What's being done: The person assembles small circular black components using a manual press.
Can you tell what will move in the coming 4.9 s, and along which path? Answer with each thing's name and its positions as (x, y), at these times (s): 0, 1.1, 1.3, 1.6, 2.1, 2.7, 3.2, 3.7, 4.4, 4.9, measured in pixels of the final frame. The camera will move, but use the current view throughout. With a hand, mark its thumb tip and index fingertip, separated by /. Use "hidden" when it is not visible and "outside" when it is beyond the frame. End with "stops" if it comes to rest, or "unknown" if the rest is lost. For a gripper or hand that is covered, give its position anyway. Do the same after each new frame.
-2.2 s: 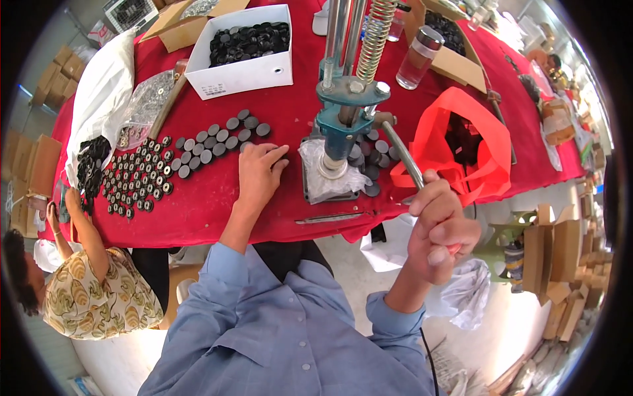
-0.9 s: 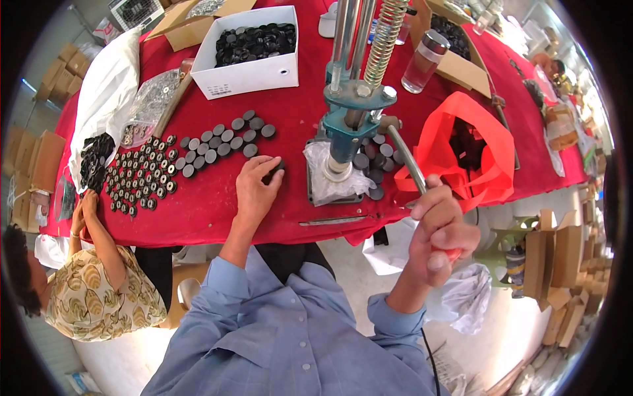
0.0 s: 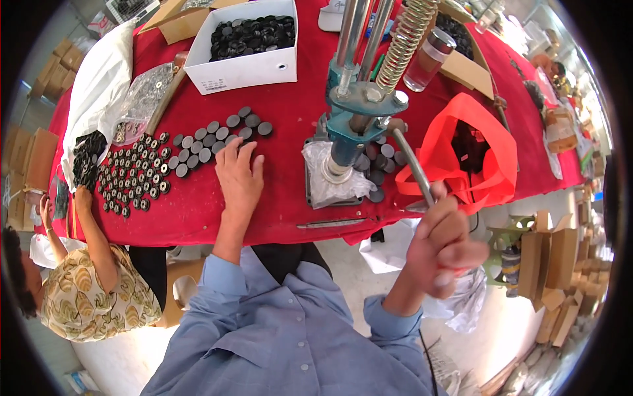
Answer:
metal press lever with red grip: (422, 180) (441, 153) (421, 184) (421, 188) (445, 134) (420, 188) (441, 172) (446, 139) (424, 188) (445, 144)
black round cap: (265, 129) (265, 129) (266, 136) (268, 147) hidden hidden hidden hidden hidden hidden
black round cap: (245, 133) (245, 133) (245, 133) (245, 133) (245, 133) (245, 133) (293, 166) hidden hidden hidden
black round cap: (252, 120) (252, 120) (252, 120) (252, 120) (252, 120) (252, 120) (252, 120) (252, 120) (266, 150) hidden
left hand: (260, 157)/(256, 143) (334, 173)/(321, 145) (282, 138)/(278, 121) (271, 152)/(271, 134) (340, 178)/(324, 144) (256, 143)/(257, 126) (301, 174)/(281, 143) (341, 175)/(314, 128) (273, 153)/(269, 138) (342, 177)/(322, 144)
right hand: (444, 284)/(450, 254) (495, 205)/(488, 171) (433, 288)/(439, 254) (423, 280)/(433, 251) (492, 125)/(484, 102) (431, 290)/(438, 261) (465, 240)/(468, 212) (491, 141)/(483, 120) (422, 283)/(432, 254) (486, 153)/(485, 127)

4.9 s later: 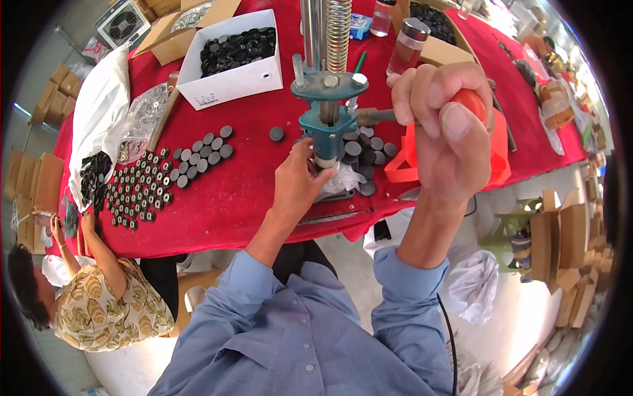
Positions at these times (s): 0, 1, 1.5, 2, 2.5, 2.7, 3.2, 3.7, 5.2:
metal press lever with red grip: (400, 115) (391, 163) (401, 113) (404, 143) (398, 172) (398, 172) (397, 167) stops
black round cap: (277, 134) (275, 146) (303, 178) (300, 195) (297, 190) (296, 187) (294, 180) (279, 191) (277, 147)
left hand: (334, 173)/(312, 143) (289, 149)/(278, 134) (326, 173)/(313, 148) (319, 189)/(310, 169) (341, 181)/(348, 162) (341, 183)/(349, 167) (297, 183)/(300, 161) (271, 188)/(298, 179) (286, 153)/(281, 141)
right hand: (443, 116)/(439, 91) (407, 262)/(413, 234) (447, 107)/(439, 91) (430, 218)/(435, 190) (404, 256)/(411, 237) (406, 257)/(413, 236) (409, 259)/(413, 238) (411, 263)/(415, 240) (418, 260)/(421, 236)

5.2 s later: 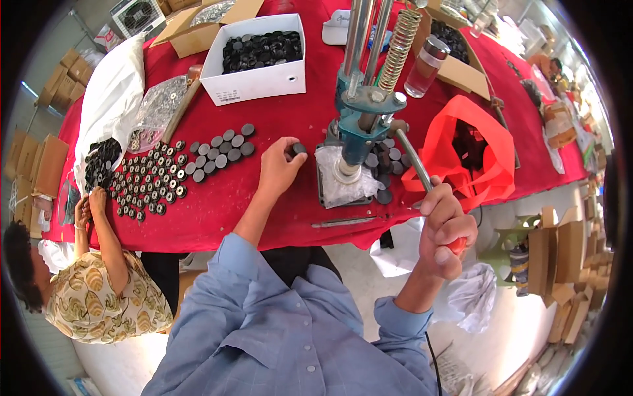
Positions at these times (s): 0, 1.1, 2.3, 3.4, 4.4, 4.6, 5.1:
metal press lever with red grip: (422, 173) (426, 135) (430, 136) (430, 133) (437, 136) (438, 144) (422, 172)
black round cap: (298, 149) (312, 135) stops
black round cap: (247, 130) (247, 130) (247, 130) (274, 138) (343, 166) hidden hidden
black round cap: (247, 148) (247, 148) (247, 148) (247, 148) (247, 148) (247, 148) (285, 166)
left hand: (303, 156)/(298, 144) (225, 151)/(209, 135) (236, 154)/(223, 136) (278, 142)/(277, 128) (349, 179)/(331, 144) (348, 178)/(330, 146) (290, 179)/(289, 164)
right hand: (439, 260)/(440, 238) (493, 173)/(478, 150) (496, 179)/(482, 156) (484, 184)/(477, 144) (475, 172)/(473, 142) (474, 201)/(471, 170) (430, 262)/(438, 239)

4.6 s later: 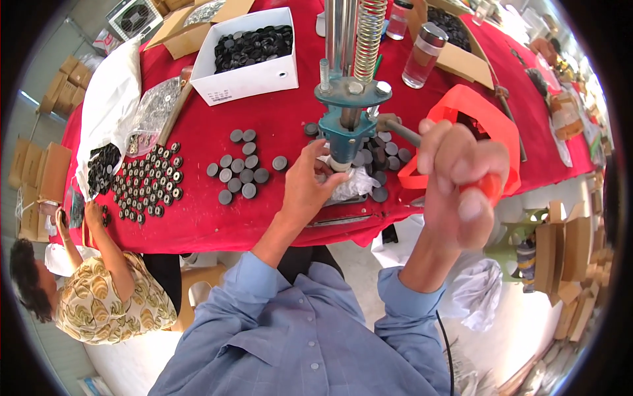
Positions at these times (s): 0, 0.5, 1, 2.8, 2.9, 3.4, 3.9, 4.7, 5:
metal press lever with red grip: (423, 144) (411, 172) (421, 127) (415, 163) (410, 171) (420, 152) (418, 127) (416, 165) (423, 123)
black round cap: (280, 163) (281, 163) (320, 177) hidden hidden hidden hidden hidden hidden
black round cap: (248, 190) (248, 190) (248, 190) hidden hidden (275, 189) hidden hidden hidden
black round cap: (225, 197) (225, 197) (225, 197) (225, 197) (225, 197) (225, 197) (225, 197) (229, 209) (319, 171)
left hand: (342, 175)/(322, 143) (285, 177)/(283, 162) (337, 179)/(317, 147) (300, 184)/(287, 162) (267, 193)/(260, 180) (283, 197)/(271, 178) (345, 175)/(329, 146) (240, 206)/(232, 194) (325, 180)/(308, 155)
right hand: (465, 211)/(463, 172) (418, 271)/(429, 246) (474, 143)/(465, 117) (434, 260)/(445, 225) (419, 275)/(429, 246) (449, 216)/(454, 188) (467, 150)/(462, 121) (436, 245)/(446, 216) (474, 135)/(465, 108)

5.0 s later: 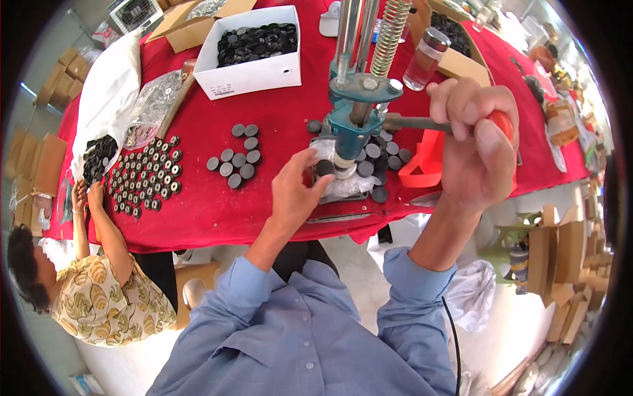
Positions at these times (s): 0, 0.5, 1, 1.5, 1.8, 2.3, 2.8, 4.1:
metal press lever with red grip: (435, 124) (427, 150) (423, 170) (433, 123) (426, 162) (427, 165) (433, 124) (433, 122)
black round cap: (247, 171) (247, 171) (247, 171) (247, 171) (247, 171) (255, 187) hidden hidden
black round cap: (253, 156) (253, 156) (253, 156) (253, 156) (253, 156) (253, 156) (253, 156) (333, 166)
left hand: (328, 178)/(312, 152) (311, 172)/(298, 152) (251, 189)/(243, 177) (349, 171)/(330, 141) (322, 174)/(309, 154) (265, 182)/(261, 171) (348, 171)/(334, 144) (349, 172)/(336, 143)
right hand: (482, 137)/(474, 112) (461, 227)/(460, 196) (435, 252)/(442, 224) (480, 124)/(472, 105) (447, 244)/(453, 215) (448, 237)/(454, 209) (476, 131)/(469, 111) (472, 124)/(468, 104)

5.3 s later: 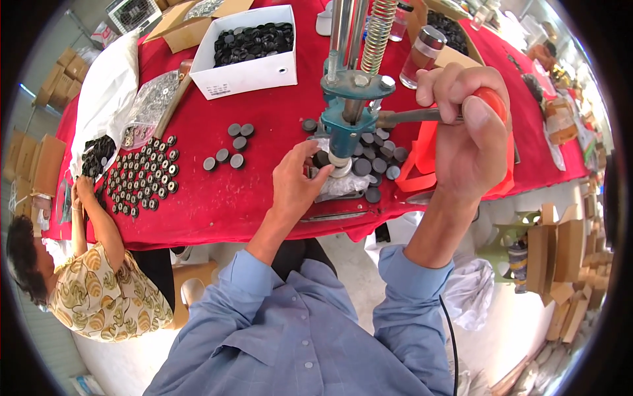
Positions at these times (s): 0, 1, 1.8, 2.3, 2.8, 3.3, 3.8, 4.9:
metal press lever with red grip: (425, 115) (411, 164) (418, 141) (412, 165) (421, 109) (407, 161) (422, 149) (413, 164)
black round cap: (239, 143) (239, 143) (239, 143) (241, 151) (326, 162) hidden hidden hidden
black round cap: (247, 130) (247, 130) (247, 130) (247, 130) (247, 130) (268, 144) (291, 161) hidden
left hand: (330, 168)/(315, 144) (246, 171)/(241, 157) (315, 165)/(304, 140) (246, 156)/(243, 140) (337, 172)/(323, 143) (269, 137)/(261, 122) (300, 167)/(282, 143) (244, 138)/(243, 127)
right hand: (467, 107)/(457, 87) (420, 255)/(428, 229) (450, 214)/(453, 184) (418, 256)/(430, 225) (464, 97)/(453, 76) (416, 260)/(426, 230) (442, 223)/(451, 191) (415, 248)/(427, 223)

